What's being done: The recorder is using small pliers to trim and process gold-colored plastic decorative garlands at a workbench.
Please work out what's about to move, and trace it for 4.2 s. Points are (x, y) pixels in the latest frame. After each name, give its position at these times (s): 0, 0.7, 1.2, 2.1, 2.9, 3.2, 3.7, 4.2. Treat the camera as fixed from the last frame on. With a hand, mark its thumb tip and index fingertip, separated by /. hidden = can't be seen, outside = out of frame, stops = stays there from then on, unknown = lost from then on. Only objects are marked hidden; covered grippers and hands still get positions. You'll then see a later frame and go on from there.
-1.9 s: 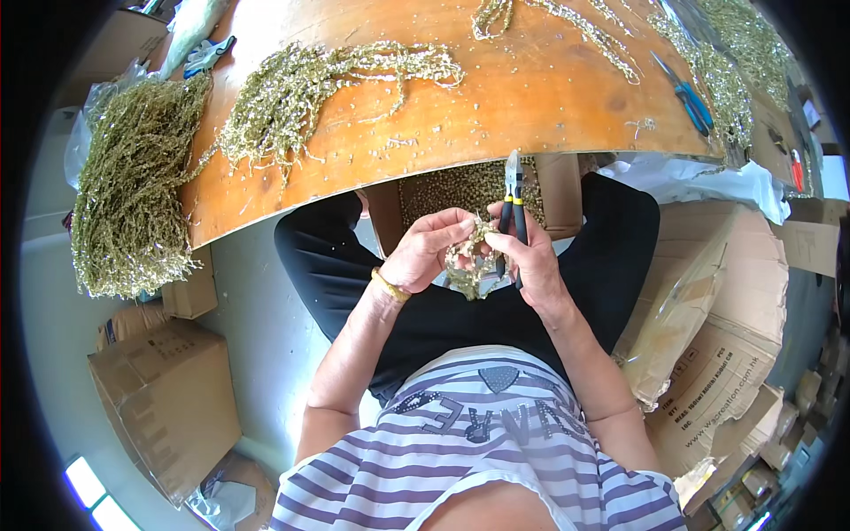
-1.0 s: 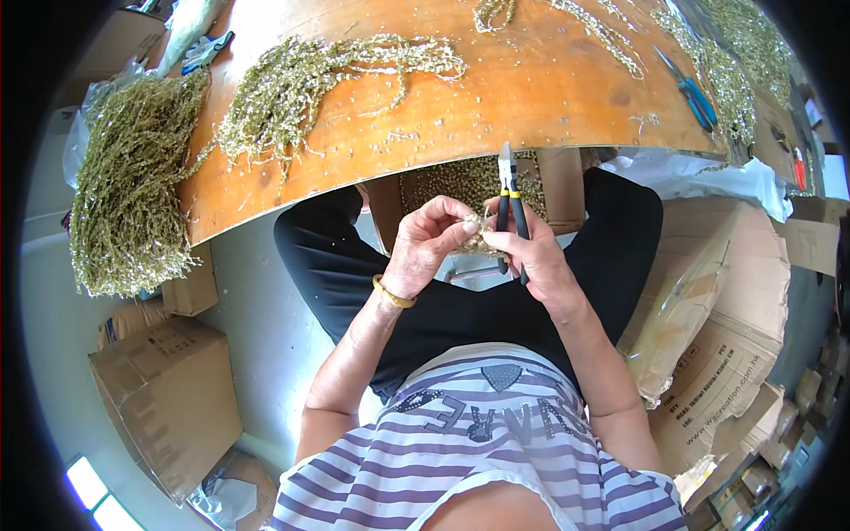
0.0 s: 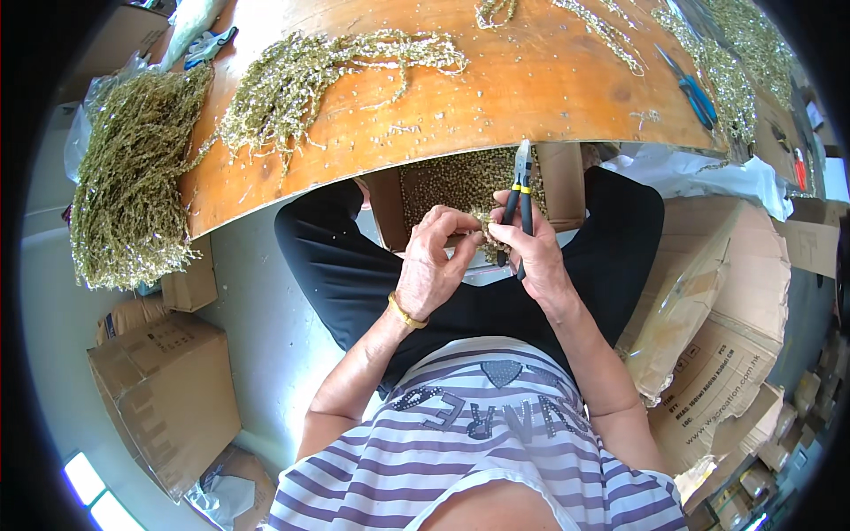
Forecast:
black and yellow cutting pliers: (521, 191) (526, 189) (526, 189) (513, 195) (510, 204) stops
left hand: (476, 242)/(473, 232) (468, 236)/(461, 228) (480, 236)/(473, 233) (460, 227)/(472, 226) (467, 236)/(470, 227) (472, 234)/(470, 233) (467, 230)/(471, 232) (471, 241)/(479, 228)
right hand: (495, 226)/(496, 198) (499, 228)/(500, 195) (499, 225)/(500, 192) (491, 223)/(493, 201) (488, 240)/(491, 211) (487, 244)/(492, 213) (488, 241)/(493, 212) (486, 235)/(492, 205)

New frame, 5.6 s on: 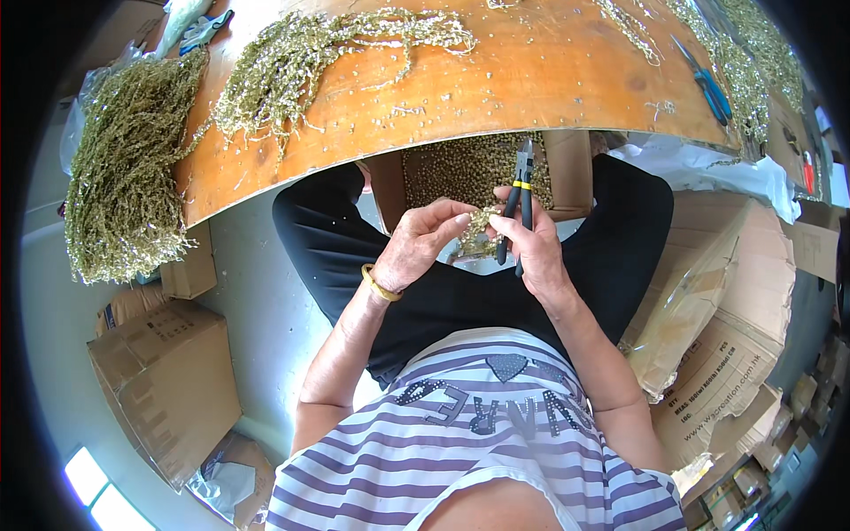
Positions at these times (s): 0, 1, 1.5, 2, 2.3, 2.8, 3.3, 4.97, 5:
black and yellow cutting pliers: (522, 187) (506, 190) (503, 188) (501, 182) (501, 191) (503, 193) (500, 196) (557, 182) (557, 181)
gold garland bundle: (479, 230) (478, 230) (480, 225) (474, 212) (474, 231) (472, 233) (476, 237) (504, 213) (504, 213)
left hand: (468, 222)/(475, 217) (474, 232)/(473, 227) (472, 224)/(471, 219) (463, 211)/(462, 200) (467, 223)/(466, 218) (470, 217)/(472, 216) (470, 220)/(469, 217) (464, 195)/(476, 203) (464, 199)/(474, 208)
right hand: (496, 218)/(496, 193) (486, 230)/(487, 201) (483, 224)/(485, 202) (475, 214)/(481, 192) (479, 220)/(483, 203) (481, 222)/(484, 207) (488, 222)/(483, 206) (568, 214)/(539, 189) (569, 213)/(539, 189)

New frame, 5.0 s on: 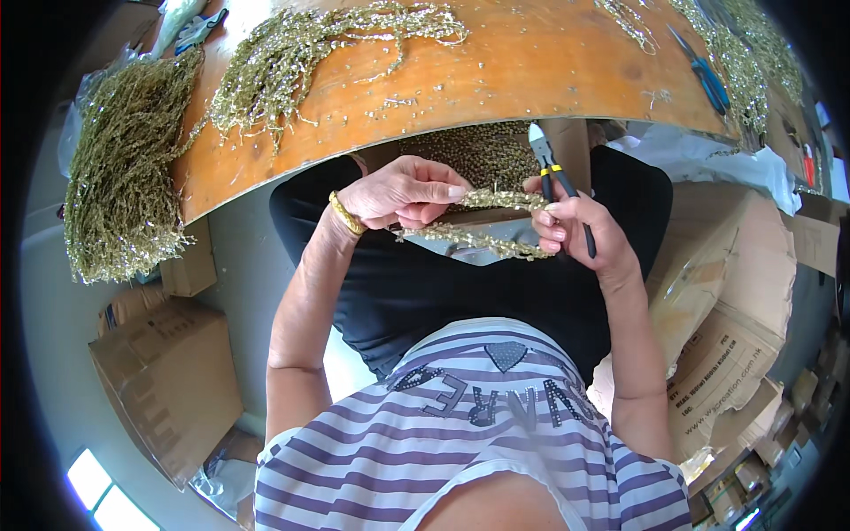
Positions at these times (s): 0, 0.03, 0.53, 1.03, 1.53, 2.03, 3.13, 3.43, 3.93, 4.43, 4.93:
black and yellow cutting pliers: (551, 171) (552, 170) (581, 192) (573, 193) (582, 188) (572, 187) (519, 217) (511, 242) (512, 217) (506, 220) (514, 213)
gold garland bundle: (498, 203) (498, 203) (506, 200) (501, 235) (532, 231) (521, 218) (460, 204) (457, 280) (445, 191) (466, 208) (474, 215)
left hand: (457, 185)/(470, 193) (458, 189)/(468, 199) (422, 169)/(461, 169) (447, 236)/(452, 239) (511, 237)/(521, 249) (496, 222)/(503, 213) (473, 208)/(474, 198) (461, 221)/(474, 237) (466, 201)/(458, 188) (464, 202)/(462, 194) (469, 196)/(473, 194)
right hand: (564, 203)/(534, 178) (564, 202)/(534, 179) (589, 232)/(556, 196) (584, 241)/(552, 213) (582, 237)/(551, 201) (562, 212)/(551, 187) (527, 245)/(528, 205) (523, 259)/(516, 223) (514, 246)/(522, 203) (511, 244)/(516, 209) (511, 243)/(511, 212)

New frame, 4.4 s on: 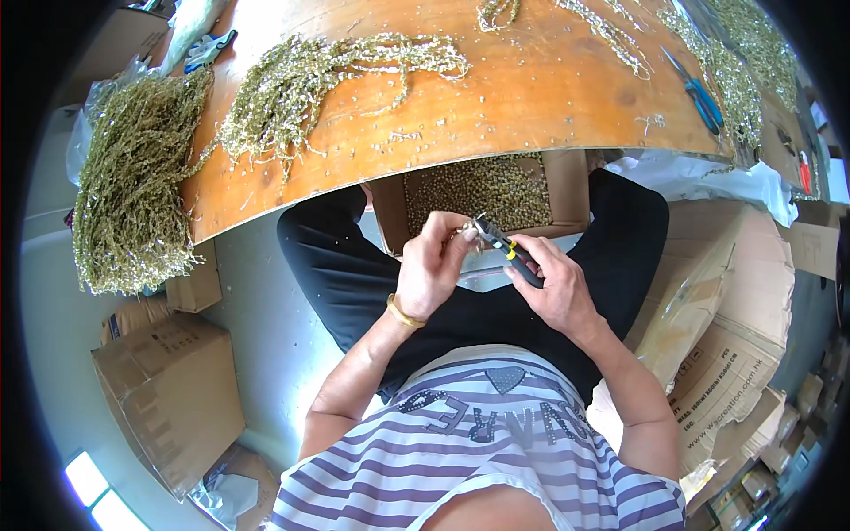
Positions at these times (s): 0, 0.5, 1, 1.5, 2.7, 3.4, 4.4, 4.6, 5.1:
gold garland bundle: (469, 238) (477, 245) (470, 236) (470, 233) (454, 213) (479, 227) (473, 225) stops
left hand: (467, 231)/(465, 224) (472, 227)/(475, 224) (465, 232)/(462, 217) (471, 233)/(464, 221) (474, 229)/(477, 216) (475, 216)/(476, 218) (475, 229)/(472, 211) (475, 232)/(476, 208) (461, 223)/(465, 212)

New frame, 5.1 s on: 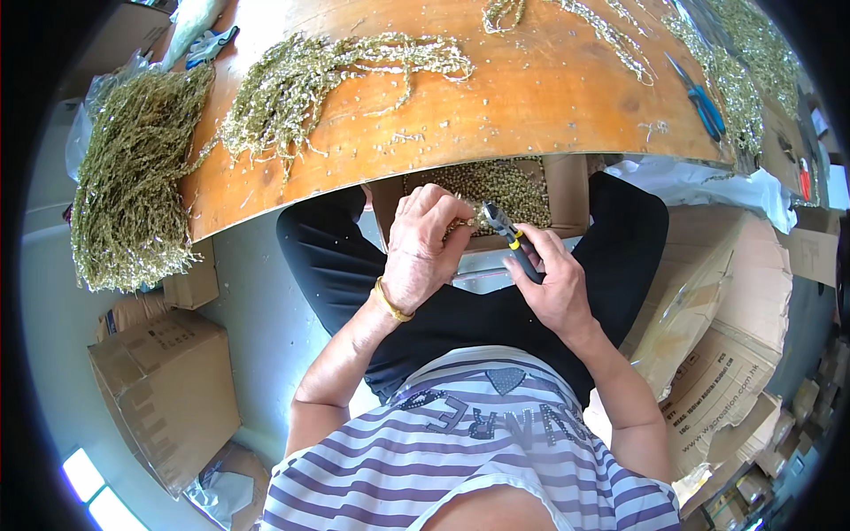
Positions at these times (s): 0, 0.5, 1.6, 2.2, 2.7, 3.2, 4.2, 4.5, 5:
black and yellow cutting pliers: (514, 240) (538, 224) (413, 225) (517, 226) (489, 240) (488, 225) (562, 209) (609, 199) (577, 200)
gold garland bundle: (471, 222) (474, 250) (374, 165) (317, 166) (451, 230) (447, 252) (518, 170) (591, 104) outside
left hand: (461, 225)/(465, 215) (470, 231)/(474, 233) (316, 144)/(395, 157) (269, 143)/(297, 168) (461, 241)/(472, 243) (454, 244)/(466, 260) (576, 118)/(550, 126) (688, 9)/(643, 2) unknown
right hand: (512, 261)/(520, 227) (524, 247)/(528, 227) (414, 263)/(406, 234) (508, 252)/(493, 234) (478, 268)/(467, 244) (483, 258)/(481, 202) (559, 208)/(550, 196) (623, 208)/(610, 191) (584, 203)/(573, 195)

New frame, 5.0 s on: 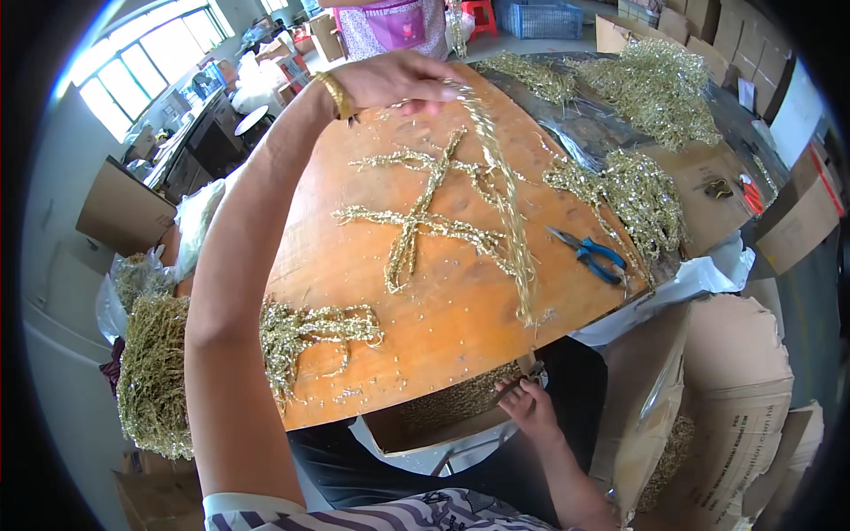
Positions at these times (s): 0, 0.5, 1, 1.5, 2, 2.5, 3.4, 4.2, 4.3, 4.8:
black and yellow cutting pliers: (521, 381) (511, 392) (493, 404) (474, 417) (475, 415) (454, 424) (473, 383) (450, 416) (466, 410) (457, 441)
gold garland bundle: (506, 192) (454, 221) stops
tangled gold garland pile: (280, 342) (280, 342) (280, 342) (271, 342) (223, 323) (282, 306) (285, 314) stops
gold garland bundle: (341, 324) (341, 324) (341, 324) (341, 324) (341, 324) (341, 324) (427, 428) (431, 452) (426, 458) (417, 453)
left hand: (459, 101)/(463, 102) (372, 169)/(378, 147) (359, 364)/(356, 334) (315, 300)/(308, 299) (193, 272)/(194, 266) (175, 283)/(172, 285) (413, 444)/(413, 430) (429, 445)/(433, 435) (424, 440)/(429, 435) (421, 440)/(425, 427)
right hand: (527, 382)/(517, 377) (520, 386)/(512, 382) (493, 403)/(484, 397) (464, 428)/(464, 416) (470, 421)/(466, 412) (447, 444)/(443, 423) (453, 414)/(456, 377) (436, 433)/(438, 411) (449, 430)/(450, 406) (464, 456)/(462, 430)

